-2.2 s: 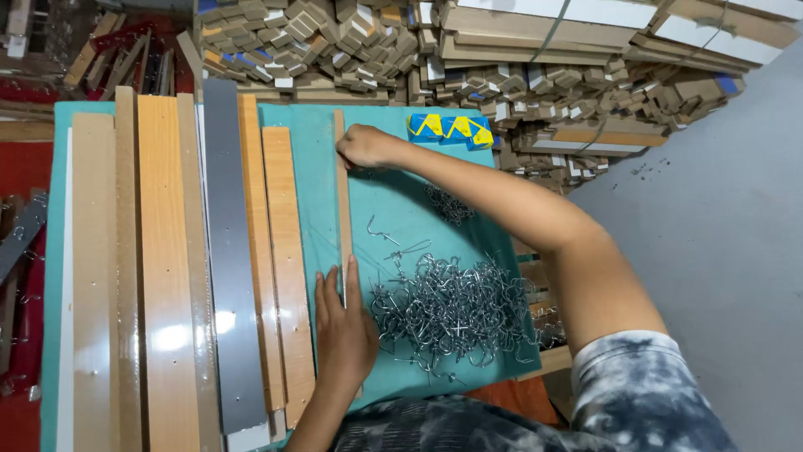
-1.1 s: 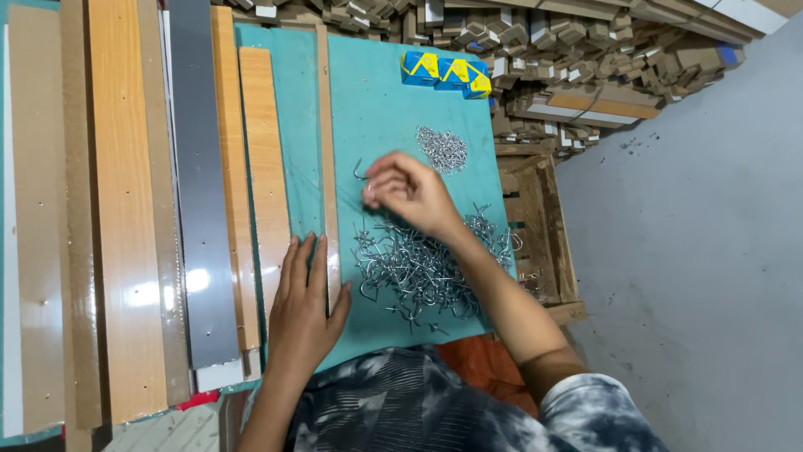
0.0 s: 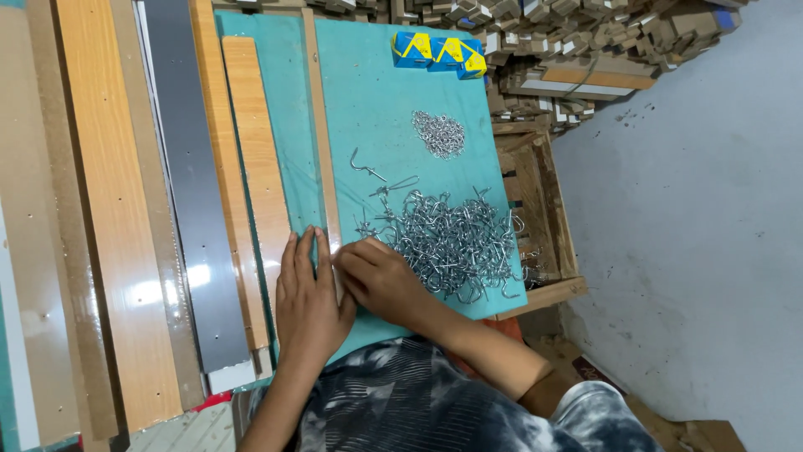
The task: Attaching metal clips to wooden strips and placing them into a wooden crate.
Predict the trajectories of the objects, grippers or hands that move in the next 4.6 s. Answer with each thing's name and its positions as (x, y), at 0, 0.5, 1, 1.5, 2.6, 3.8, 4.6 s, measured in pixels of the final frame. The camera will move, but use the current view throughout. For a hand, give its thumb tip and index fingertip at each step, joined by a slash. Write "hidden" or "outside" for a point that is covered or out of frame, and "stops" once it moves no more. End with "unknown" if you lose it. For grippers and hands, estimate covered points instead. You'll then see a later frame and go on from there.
left hand: (344, 295)/(320, 236) (346, 292)/(318, 234) (348, 285)/(319, 234) (350, 282)/(321, 231) stops
right hand: (333, 268)/(331, 263) (338, 280)/(335, 250) (333, 265)/(334, 265) (337, 266)/(349, 269) (348, 269)/(333, 263) stops

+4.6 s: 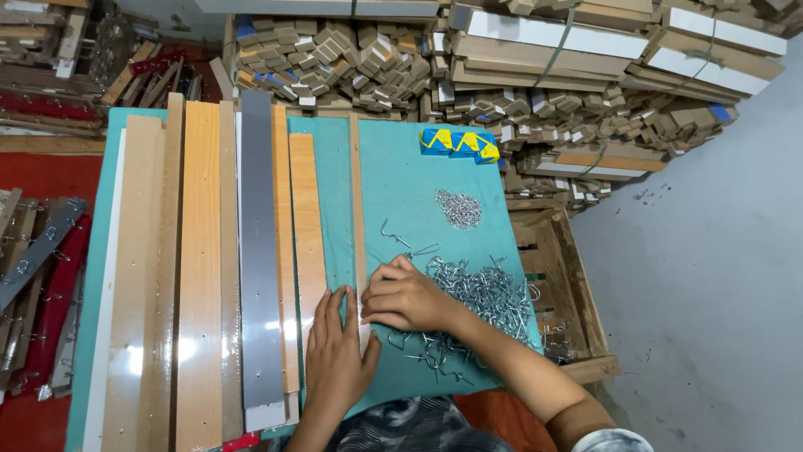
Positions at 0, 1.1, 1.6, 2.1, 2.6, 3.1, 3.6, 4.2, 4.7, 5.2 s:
small screw eye: (364, 320) (363, 316) (365, 315) (362, 317) (357, 317) hidden hidden (340, 315) stops
metal hook clip: (391, 235) (391, 235) (391, 235) (391, 235) (391, 235) (391, 235) (389, 234) (374, 213) (368, 211) (364, 212)
left hand: (374, 333)/(350, 291) (373, 338)/(353, 292) (376, 334)/(352, 289) (373, 334)/(350, 287) (375, 331)/(350, 290) (368, 341)/(351, 289) (360, 324)/(346, 317) (375, 328)/(341, 314) stops
right hand: (362, 319)/(364, 315) (362, 315)/(380, 325) (372, 323)/(362, 317) (365, 328)/(361, 317) (358, 311)/(372, 309) (362, 313)/(373, 330) (390, 242)/(395, 226) (370, 214)/(379, 210) (364, 212)/(369, 205) (364, 214)/(371, 209)

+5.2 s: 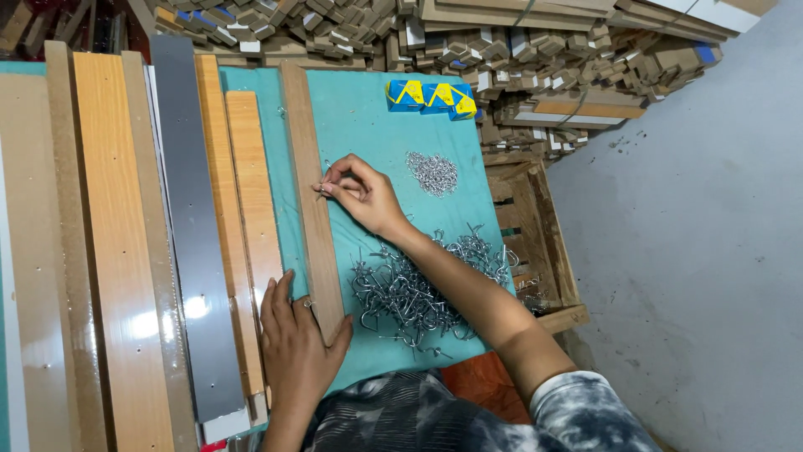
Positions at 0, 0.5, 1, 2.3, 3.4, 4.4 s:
metal hook clip: (324, 187) (324, 189) (316, 190) (307, 193) (322, 196) (322, 196)
right hand: (325, 188)/(333, 182) (318, 196)/(322, 190) (315, 195)/(314, 191) (310, 205)/(323, 202) (348, 280)/(350, 246) (352, 270)/(344, 263)

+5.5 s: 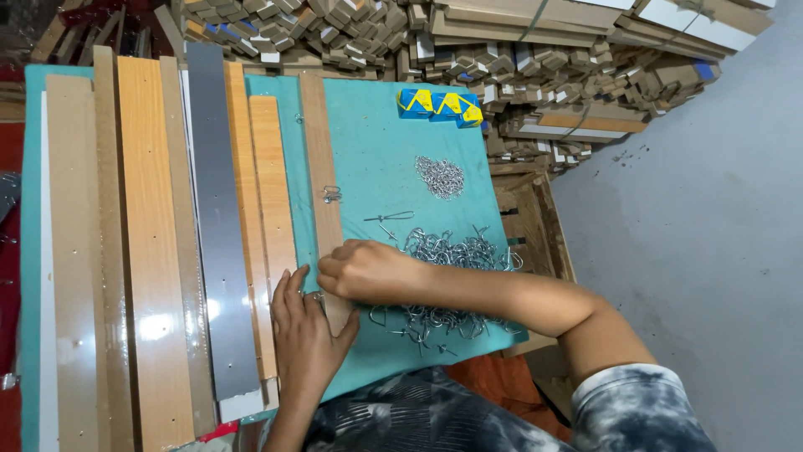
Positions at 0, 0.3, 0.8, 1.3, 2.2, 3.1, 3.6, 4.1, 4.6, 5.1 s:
metal hook clip: (326, 265) (328, 263) (340, 260) (351, 259) stops
metal hook clip: hidden hidden hidden (392, 232) (367, 315) (360, 320) (355, 323) (347, 335) (347, 327) (364, 324)
left hand: (355, 308)/(316, 299) (355, 308)/(316, 297) (355, 306)/(319, 295) (361, 308)/(319, 291) (357, 332)/(322, 283) (350, 322)/(326, 302) (355, 325)/(325, 308) (356, 329)/(320, 301) (346, 330)/(320, 300) (361, 319)/(317, 303)
right hand: (339, 272)/(336, 279) (348, 273)/(332, 270) (339, 272)/(336, 253) (387, 247)/(394, 232) (374, 318)/(370, 320) (357, 337)/(340, 333) (358, 327)/(352, 326) (367, 325)/(359, 336) (348, 335)/(357, 333) (412, 230)/(412, 229)

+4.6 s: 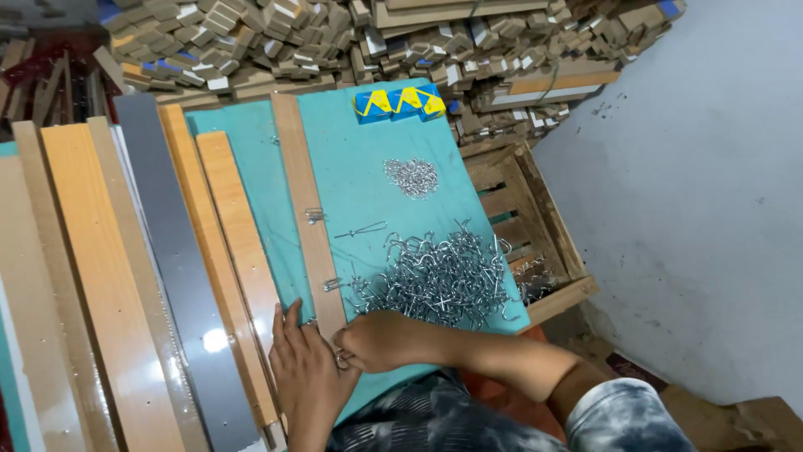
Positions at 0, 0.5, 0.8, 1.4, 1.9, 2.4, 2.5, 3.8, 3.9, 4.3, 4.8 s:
light brown wooden strip: (309, 226) (311, 228) (316, 240) (306, 244) (309, 239) (307, 240) (307, 241) (317, 247) (310, 245) stops
metal hook clip: hidden (394, 240) (380, 227) (318, 165) (310, 170) (307, 171) (305, 173) (299, 179) (291, 176) (298, 175) (298, 175)
metal hook clip: hidden hidden hidden (349, 193) (349, 193) (349, 193) (349, 193) (349, 193) (349, 193) (346, 192) (298, 123)
left hand: (345, 355)/(314, 331) (357, 342)/(311, 335) (368, 363)/(314, 350) (368, 320)/(322, 283) (372, 313)/(336, 277) (370, 309)/(336, 277) (370, 310)/(339, 279) (377, 314)/(339, 283) (370, 310)/(333, 280) stops
right hand: (348, 361)/(357, 356) (395, 239)/(394, 238) (388, 223)/(388, 222) (307, 169)/(307, 167) (306, 169)/(311, 170) (309, 169)/(313, 172) (311, 169)/(310, 172) (317, 176)/(311, 183) (308, 173)/(302, 181) (340, 197)/(349, 168) (303, 112)/(297, 116)

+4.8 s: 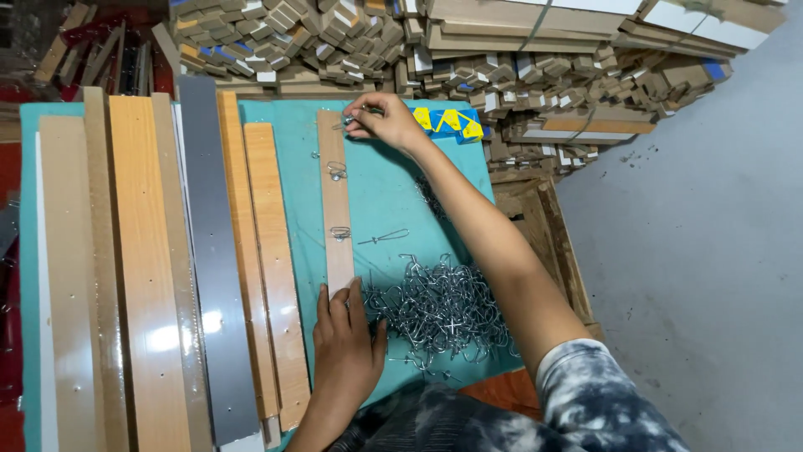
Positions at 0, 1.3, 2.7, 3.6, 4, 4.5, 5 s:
light brown wooden strip: (338, 239) (335, 238) (335, 231) (597, 241) (588, 257) (536, 258) (523, 279)
metal hook clip: (340, 234) (340, 234) (339, 233) (625, 244) (610, 260) (549, 257) (534, 281)
metal hook clip: hidden hidden (336, 309) (539, 270) (558, 257) (509, 263) (495, 287)
metal hook clip: (336, 171) (336, 171) (334, 163) (653, 223) (609, 263) (553, 258) (546, 279)
metal hook clip: (346, 122) (328, 112) (339, 109) (724, 208) (651, 263) (582, 254) (574, 274)
orange wooden strip with hooks: hidden hidden hidden (593, 302) (517, 303) (510, 304) (510, 303)
left hand: (385, 320)/(357, 281) (384, 322)/(353, 281) (370, 326)/(357, 286) (527, 266)/(520, 255) (562, 243)/(536, 241) (514, 255)/(494, 254) (493, 280)/(482, 276)
right hand: (351, 112)/(345, 115) (342, 119)/(340, 125) (331, 191)/(338, 186) (643, 240)/(610, 237) (553, 301)/(545, 298) (505, 306)/(500, 304) (513, 312)/(511, 310)

